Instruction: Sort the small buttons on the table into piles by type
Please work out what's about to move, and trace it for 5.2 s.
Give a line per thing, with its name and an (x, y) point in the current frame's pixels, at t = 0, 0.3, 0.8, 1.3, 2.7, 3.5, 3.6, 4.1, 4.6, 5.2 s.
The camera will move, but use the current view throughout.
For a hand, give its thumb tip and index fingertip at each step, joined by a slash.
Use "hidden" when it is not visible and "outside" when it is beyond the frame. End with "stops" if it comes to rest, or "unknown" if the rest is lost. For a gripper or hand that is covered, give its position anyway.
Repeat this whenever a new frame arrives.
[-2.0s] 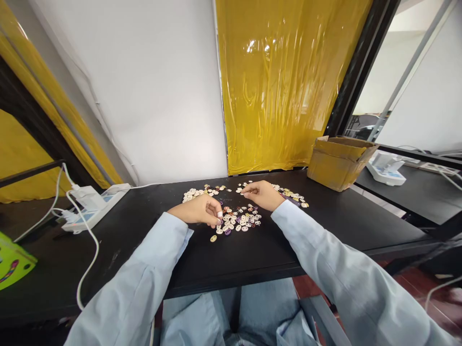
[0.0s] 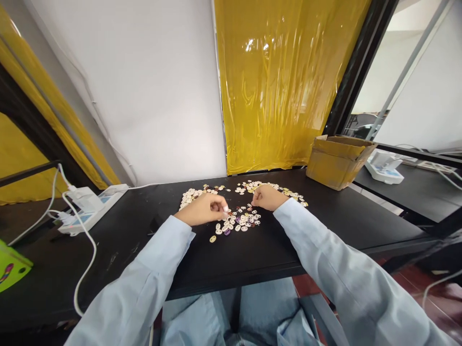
round violet button: (227, 232) (228, 230) (233, 230) (230, 197) (213, 202) hidden hidden hidden hidden hidden
dark purple button: hidden hidden hidden hidden (238, 219) (235, 205) (235, 204) (227, 200) (229, 202) (233, 198)
small purple button: hidden hidden hidden hidden hidden hidden hidden (252, 220) (250, 221) (236, 199)
left hand: (227, 217)/(226, 214) (226, 237)/(230, 230) (233, 235)/(233, 231) (231, 200)/(228, 199) (211, 202)/(212, 204) (235, 209)/(236, 203) (234, 206)/(236, 202) (228, 203)/(228, 201) (232, 206)/(231, 201) (238, 202)/(237, 199)
right hand: (253, 205)/(255, 205) (251, 196)/(252, 196) (247, 197)/(247, 197) (232, 198)/(232, 196) (237, 220)/(240, 218) (234, 210)/(239, 204) (237, 214)/(243, 206) (256, 220)/(253, 217) (252, 223)/(252, 221) (236, 205)/(239, 205)

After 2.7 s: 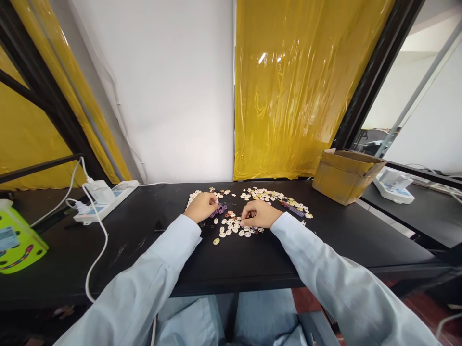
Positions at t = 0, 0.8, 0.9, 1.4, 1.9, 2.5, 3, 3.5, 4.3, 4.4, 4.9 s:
dark purple button: (241, 224) (240, 209) (240, 209) (232, 204) (234, 207) (239, 203) (239, 205) (236, 201) hidden hidden hidden
small purple button: hidden hidden hidden (255, 226) (253, 227) (242, 204) (241, 205) (240, 202) hidden hidden hidden
small mauve button: hidden hidden hidden hidden hidden hidden hidden hidden (260, 222) (260, 223) (262, 204)
left hand: (216, 205)/(217, 207) (240, 214)/(240, 208) (239, 210)/(241, 207) (234, 207)/(233, 205) (237, 210)/(236, 206) (243, 207)/(243, 205) (242, 208)/(238, 205) (237, 201)/(235, 199) (221, 211)/(229, 210) (220, 213)/(229, 211) (221, 215)/(227, 211)
right hand: (241, 225)/(243, 223) (239, 215)/(244, 209) (241, 219)/(247, 212) (259, 227)/(256, 224) (255, 230)/(255, 228) (240, 210)/(244, 210) (239, 208)/(241, 206) (240, 203)/(242, 199) (262, 227)/(260, 222) (263, 227)/(262, 223) (260, 209)/(265, 206)

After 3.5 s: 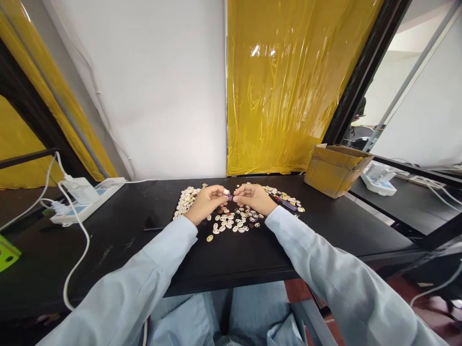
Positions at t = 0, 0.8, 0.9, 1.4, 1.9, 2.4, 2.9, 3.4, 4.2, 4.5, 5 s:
small mauve button: hidden (254, 218) (254, 219) (255, 200) (251, 195) (239, 200) (230, 202) stops
cream patterned button: hidden hidden hidden hidden hidden (217, 217) (227, 204) (228, 201) stops
left hand: (230, 197)/(228, 195) (215, 208)/(223, 207) (214, 210)/(223, 207) (214, 211)/(220, 207) (212, 222)/(215, 214) (218, 221)/(217, 217) (229, 206)/(228, 202) (229, 203)/(229, 199) (229, 203)/(228, 198) (232, 204)/(230, 199) (234, 202)/(231, 198)
right hand: (233, 200)/(236, 195) (256, 222)/(254, 217) (256, 222)/(255, 218) (254, 204)/(258, 202) (251, 195)/(255, 197) (243, 199)/(239, 202) (229, 204)/(235, 203) stops

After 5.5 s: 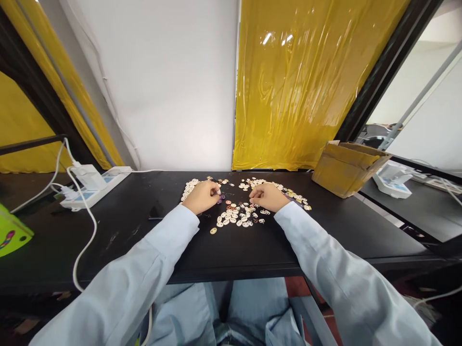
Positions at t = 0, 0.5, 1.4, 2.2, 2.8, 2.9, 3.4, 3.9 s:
small dark brown button: hidden hidden hidden (253, 216) (240, 190) stops
left hand: (217, 196)/(220, 196) (229, 202)/(230, 203) (235, 202)/(238, 200) (251, 215)/(256, 218) (241, 195)/(238, 191) stops
right hand: (253, 201)/(252, 200) (252, 207)/(251, 206) (242, 197)/(242, 195) (247, 192)/(247, 190) (243, 192)/(242, 189) stops

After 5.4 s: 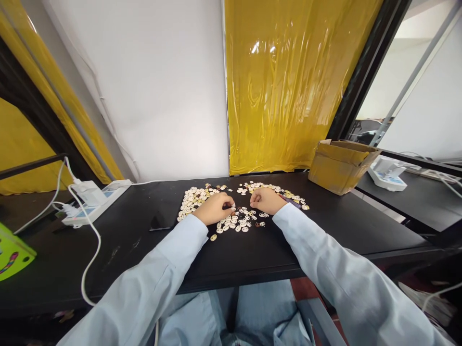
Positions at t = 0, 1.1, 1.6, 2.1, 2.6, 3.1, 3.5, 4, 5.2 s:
small pale pink button: hidden hidden hidden hidden (240, 211) (239, 212) (239, 193) (239, 193) hidden
left hand: (233, 210)/(235, 209) (236, 202)/(236, 201) (232, 199)/(234, 196) (233, 200)/(235, 200) (236, 202)/(238, 199) (235, 199)/(236, 198) (240, 195)/(238, 194) (241, 195)/(238, 193) (228, 202)/(231, 201)
right hand: (252, 206)/(252, 205) (252, 202)/(249, 202) (267, 215)/(266, 211) (263, 208)/(264, 206) (243, 213)/(239, 212) (239, 214)/(239, 213) (240, 194)/(241, 196) (239, 194)/(239, 196) (250, 205)/(251, 206)

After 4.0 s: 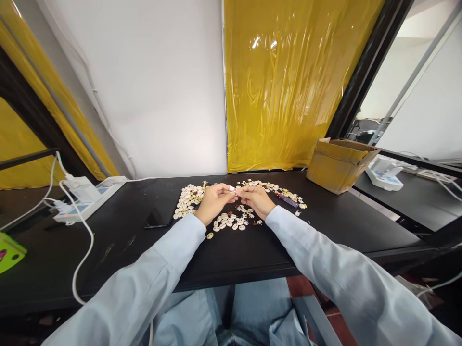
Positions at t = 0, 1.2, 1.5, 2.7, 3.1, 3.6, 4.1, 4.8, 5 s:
small red button: (231, 213) (231, 213) (232, 212) (234, 195) (235, 196) (225, 198) hidden hidden hidden
left hand: (238, 193)/(235, 191) (225, 200)/(228, 198) (231, 214)/(233, 213) (235, 199)/(233, 196) (238, 200)/(234, 197) (226, 200)/(228, 200) (215, 213)/(217, 211) (220, 214)/(220, 210) (226, 206)/(228, 203)
right hand: (236, 192)/(237, 194) (247, 203)/(248, 204) (248, 201)/(248, 202) (235, 197)/(239, 193) (237, 200)/(238, 193) (252, 223)/(252, 216) (253, 222)/(253, 222) (238, 208)/(239, 206) (234, 205)/(234, 203)

